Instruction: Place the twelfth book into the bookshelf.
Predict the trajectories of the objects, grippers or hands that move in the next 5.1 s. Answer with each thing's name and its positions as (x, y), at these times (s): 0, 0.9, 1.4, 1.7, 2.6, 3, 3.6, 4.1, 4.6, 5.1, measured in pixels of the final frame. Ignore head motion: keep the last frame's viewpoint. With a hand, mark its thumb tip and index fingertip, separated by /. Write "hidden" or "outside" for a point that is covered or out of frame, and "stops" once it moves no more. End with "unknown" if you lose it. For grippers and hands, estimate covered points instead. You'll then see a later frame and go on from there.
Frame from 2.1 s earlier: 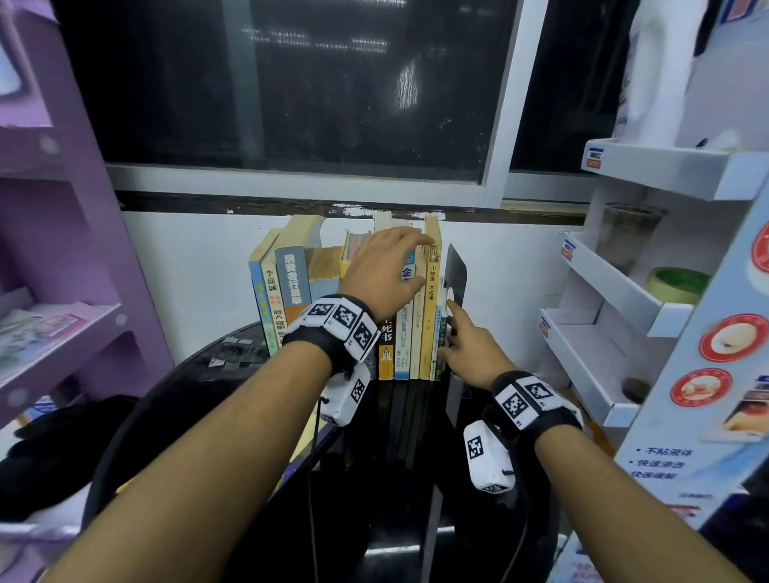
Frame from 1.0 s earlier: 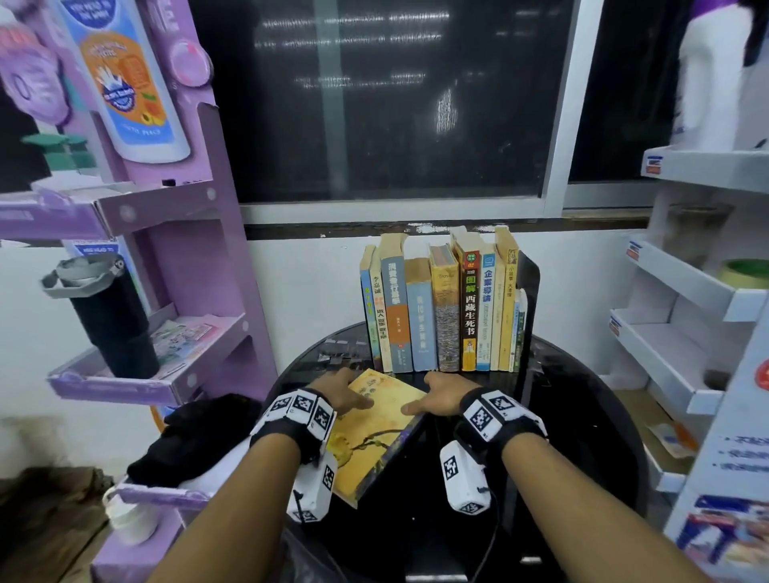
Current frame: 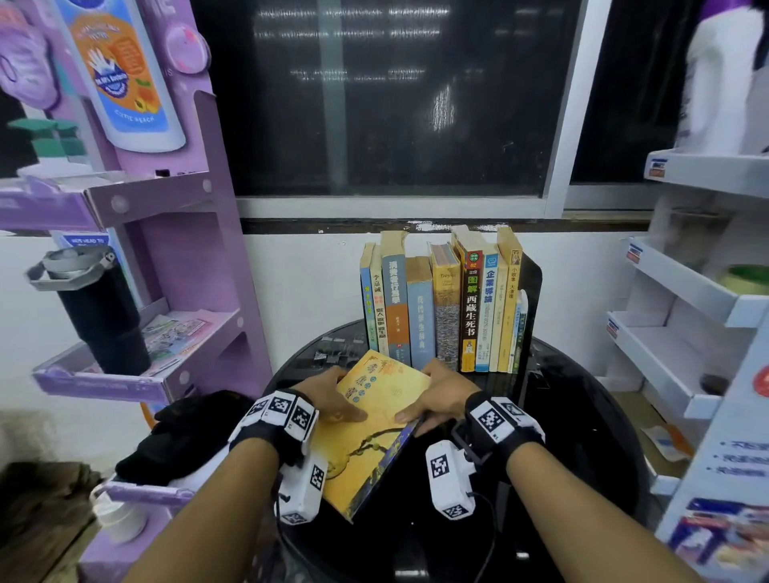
yellow book with dark blue spine: (369, 430) (452, 391) (533, 375) (576, 354) (588, 320) (574, 291) (553, 242) (533, 273) (531, 293) (530, 302)
left hand: (364, 416)/(346, 377) (454, 377)/(432, 332) (517, 344)/(501, 309) (525, 291)/(522, 254) (529, 310)/(516, 247) (527, 303)/(503, 248) (524, 309)/(504, 246) (525, 314)/(508, 246) (527, 321)/(515, 245) (530, 319)/(520, 245)
right hand: (402, 425)/(414, 386) (488, 360)/(479, 313) (567, 336)/(556, 291) (604, 313)/(592, 273) (610, 282)/(600, 247) (595, 256)/(586, 220) (575, 222)/(582, 183) (541, 250)/(546, 220) (538, 270)/(535, 249) (529, 275)/(529, 252)

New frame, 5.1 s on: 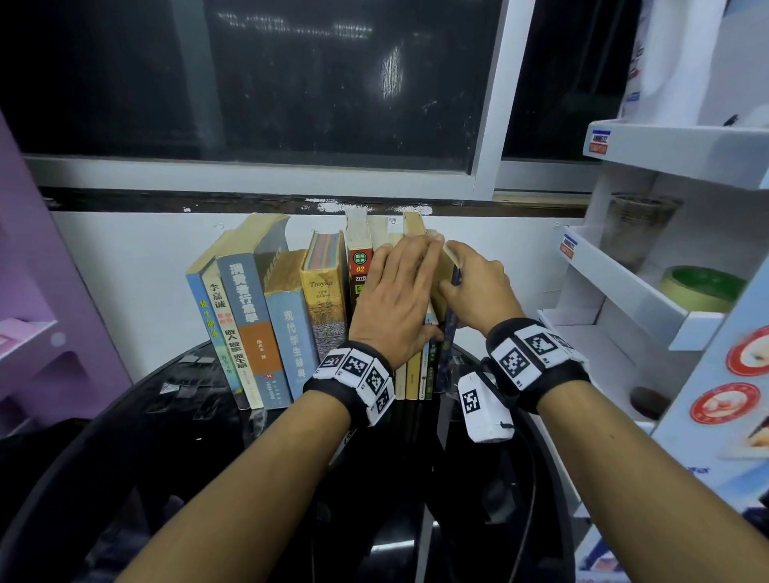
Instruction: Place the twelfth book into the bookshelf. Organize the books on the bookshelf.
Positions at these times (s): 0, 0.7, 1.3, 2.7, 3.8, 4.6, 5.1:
left hand: (442, 337)/(429, 240) (422, 319)/(400, 233) (413, 313)/(403, 236) (267, 330)/(233, 284) (258, 329)/(228, 284) (250, 325)/(228, 283) (180, 256)/(187, 223)
right hand: (443, 279)/(444, 246) (432, 285)/(430, 251) (427, 287)/(433, 250) (428, 335)/(444, 295) (418, 335)/(427, 295) (427, 328)/(436, 302) (329, 313)/(332, 256)

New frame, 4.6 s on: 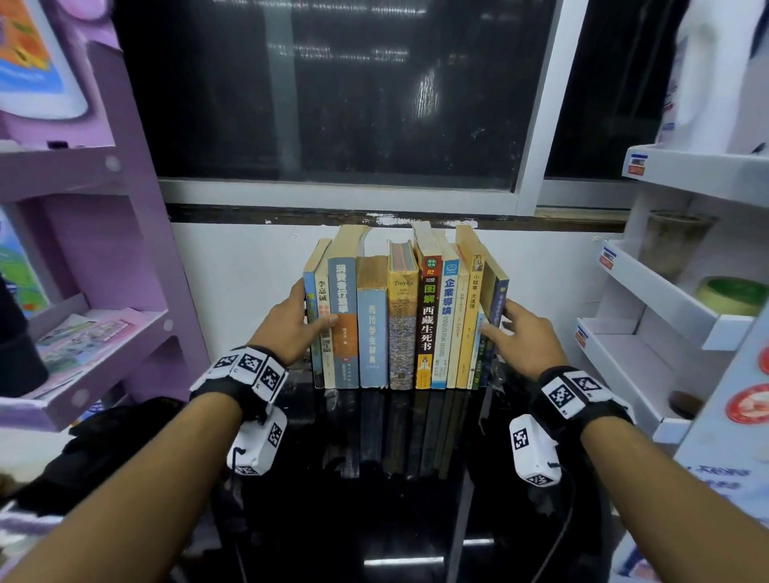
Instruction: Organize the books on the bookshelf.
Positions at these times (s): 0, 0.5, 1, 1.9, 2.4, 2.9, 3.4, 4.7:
left hand: (336, 313)/(317, 280) (297, 256)/(297, 232) (318, 253)/(325, 230) (339, 269)/(341, 243) (337, 270)/(337, 241) (361, 266)/(361, 234) (376, 285)/(372, 244) (438, 266)/(438, 231)
right hand: (480, 323)/(487, 303) (408, 302)/(410, 258) (329, 390)/(301, 352) (333, 369)/(307, 332) (333, 366)/(306, 330) (366, 372)/(342, 332) (379, 375)/(357, 330) (414, 366)/(393, 323)

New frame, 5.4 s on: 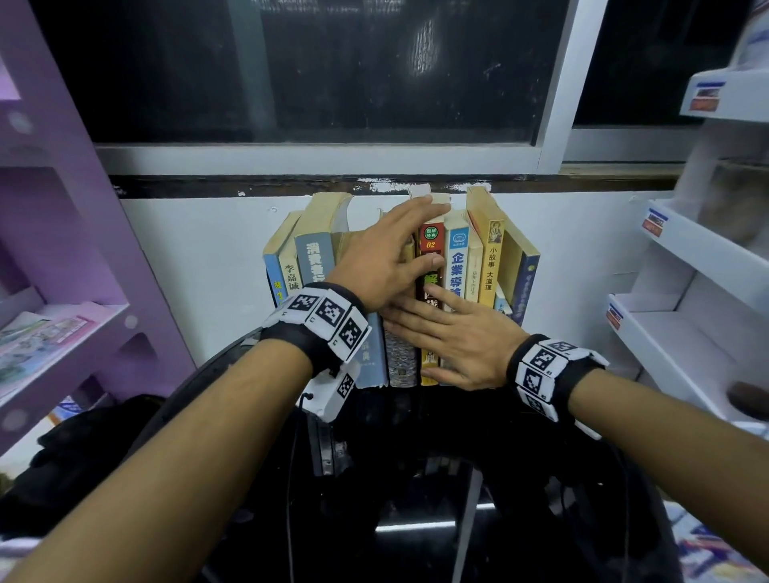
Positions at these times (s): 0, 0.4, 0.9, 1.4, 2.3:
left hand: (439, 252)/(445, 202) (454, 242)/(452, 199) (511, 240)/(515, 201) (507, 251)/(514, 200) (508, 251)/(515, 202)
right hand: (420, 366)/(391, 315) (437, 378)/(407, 328) (462, 375)/(433, 322) (456, 370)/(429, 320) (460, 366)/(431, 320)

